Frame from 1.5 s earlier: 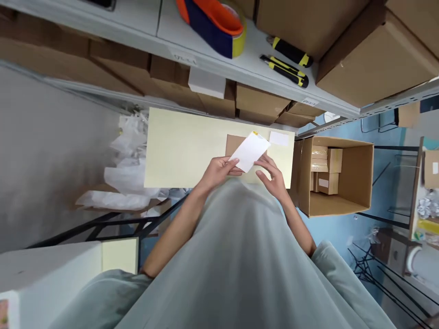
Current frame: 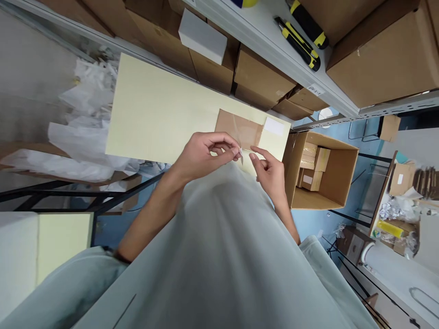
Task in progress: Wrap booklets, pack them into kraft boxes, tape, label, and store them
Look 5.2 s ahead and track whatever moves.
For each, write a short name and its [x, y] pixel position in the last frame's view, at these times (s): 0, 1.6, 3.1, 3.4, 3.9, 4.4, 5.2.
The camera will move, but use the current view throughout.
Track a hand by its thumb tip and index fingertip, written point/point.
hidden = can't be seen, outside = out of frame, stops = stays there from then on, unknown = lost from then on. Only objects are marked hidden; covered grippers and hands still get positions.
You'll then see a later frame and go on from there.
white adhesive label: [241, 155] [237, 149] [246, 151] [249, 155] [254, 161] [257, 155] [267, 171]
small taped kraft box: [239, 131] [239, 131] [239, 131] [239, 131] [239, 131] [239, 131] [235, 145]
left hand: [243, 151]/[238, 154] [123, 66]/[123, 69] [241, 152]/[234, 153] [242, 155]/[240, 157] [219, 145]/[212, 128] [219, 149]/[216, 135] [218, 157]/[213, 145]
right hand: [247, 155]/[246, 148] [244, 156]/[246, 161] [259, 152]/[260, 148] [257, 153]/[253, 153] [263, 160]/[263, 162] [263, 155]/[261, 157] [264, 165]/[261, 166]

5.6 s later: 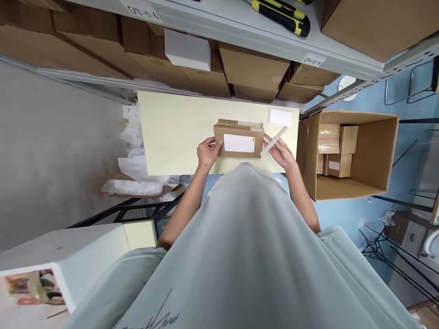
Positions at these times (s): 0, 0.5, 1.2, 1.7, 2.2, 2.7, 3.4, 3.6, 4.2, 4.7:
white adhesive label: [274, 141] [258, 131] [255, 136] [250, 143] [241, 140] [241, 129] stops
small taped kraft box: [239, 139] [232, 131] [238, 130] stops
left hand: [221, 142]/[219, 139] [226, 133]/[224, 131] [239, 142]/[241, 143] [233, 147]/[234, 149] [226, 135]/[226, 137] [228, 122]/[228, 124] [225, 122]/[227, 124] [230, 126]/[228, 123] [239, 126]/[228, 122] [224, 119]/[223, 113]
right hand: [272, 139]/[272, 141] [265, 134]/[265, 138] [265, 134]/[267, 136] [271, 135]/[269, 132] [260, 140]/[260, 142] [256, 135]/[255, 136] [255, 134]/[254, 135] [253, 134]/[255, 136] [235, 132]/[241, 119] [249, 131]/[255, 120]

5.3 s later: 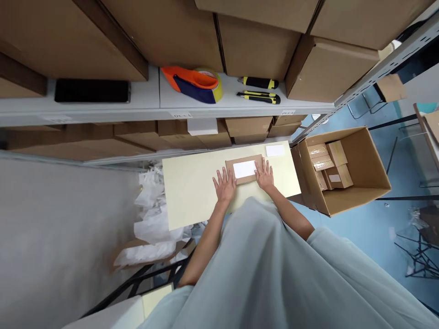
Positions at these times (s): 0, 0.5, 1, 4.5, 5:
small taped kraft box: [244, 170] [253, 173] [285, 178] hidden hidden
left hand: [235, 180]/[230, 170] [238, 184]/[230, 178] [261, 179]/[258, 181] [325, 162]/[321, 158] [304, 184]/[296, 173]
right hand: [257, 171]/[258, 161] [274, 179]/[273, 175] [293, 186]/[293, 179] unknown

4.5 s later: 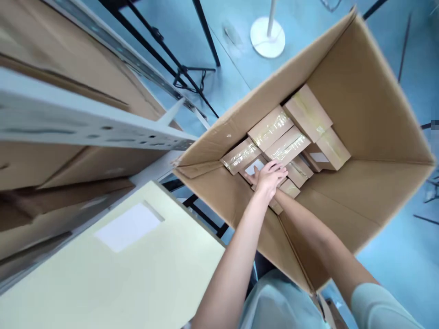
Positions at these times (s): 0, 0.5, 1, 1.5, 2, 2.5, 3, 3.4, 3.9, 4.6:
left hand: [288, 173]/[280, 159] outside unknown

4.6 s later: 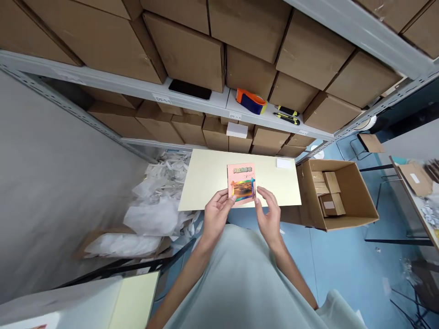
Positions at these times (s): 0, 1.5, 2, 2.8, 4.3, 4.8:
pink booklet with colorful cover: [241, 184] [213, 157] [217, 157] [231, 170] [238, 167] [252, 166]
left hand: [238, 195]/[234, 190] [200, 166]/[201, 162] [207, 164]/[213, 168] [216, 174]/[223, 176] [232, 176]/[232, 172] [245, 167]/[239, 162]
right hand: [255, 198]/[255, 188] [217, 154]/[216, 157] [231, 159]/[236, 154] [233, 171]/[230, 171] [242, 180]/[246, 171] [262, 163]/[254, 164]

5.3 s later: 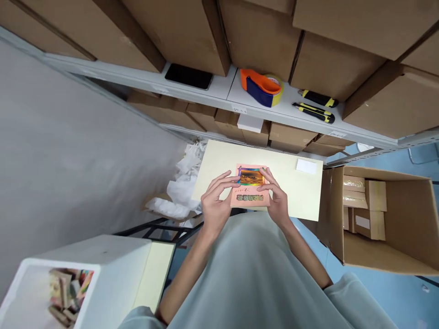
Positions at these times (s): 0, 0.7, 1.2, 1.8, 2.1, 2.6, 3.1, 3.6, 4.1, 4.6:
pink booklet with colorful cover: [251, 186] [230, 178] [217, 157] stops
white foam wrapping sheet: [182, 192] [182, 192] [182, 192] [176, 194] [178, 193] [168, 197] [133, 184] [246, 169] [257, 178] [259, 179]
left hand: [236, 187]/[239, 188] [231, 188]/[229, 176] [217, 174]/[218, 164] [177, 208]/[176, 205] [179, 207]/[179, 204] [158, 203]/[158, 203] [147, 196]/[145, 194] [224, 170]/[219, 167] [256, 184]/[252, 172] [259, 180]/[253, 169]
right hand: [261, 190]/[256, 194] [226, 181]/[227, 180] [217, 158]/[222, 158] [172, 204]/[175, 203] [176, 205]/[178, 206] [171, 205]/[176, 206] [166, 184]/[178, 176] [266, 176]/[264, 173] [280, 177]/[278, 174] [261, 175]/[264, 168]

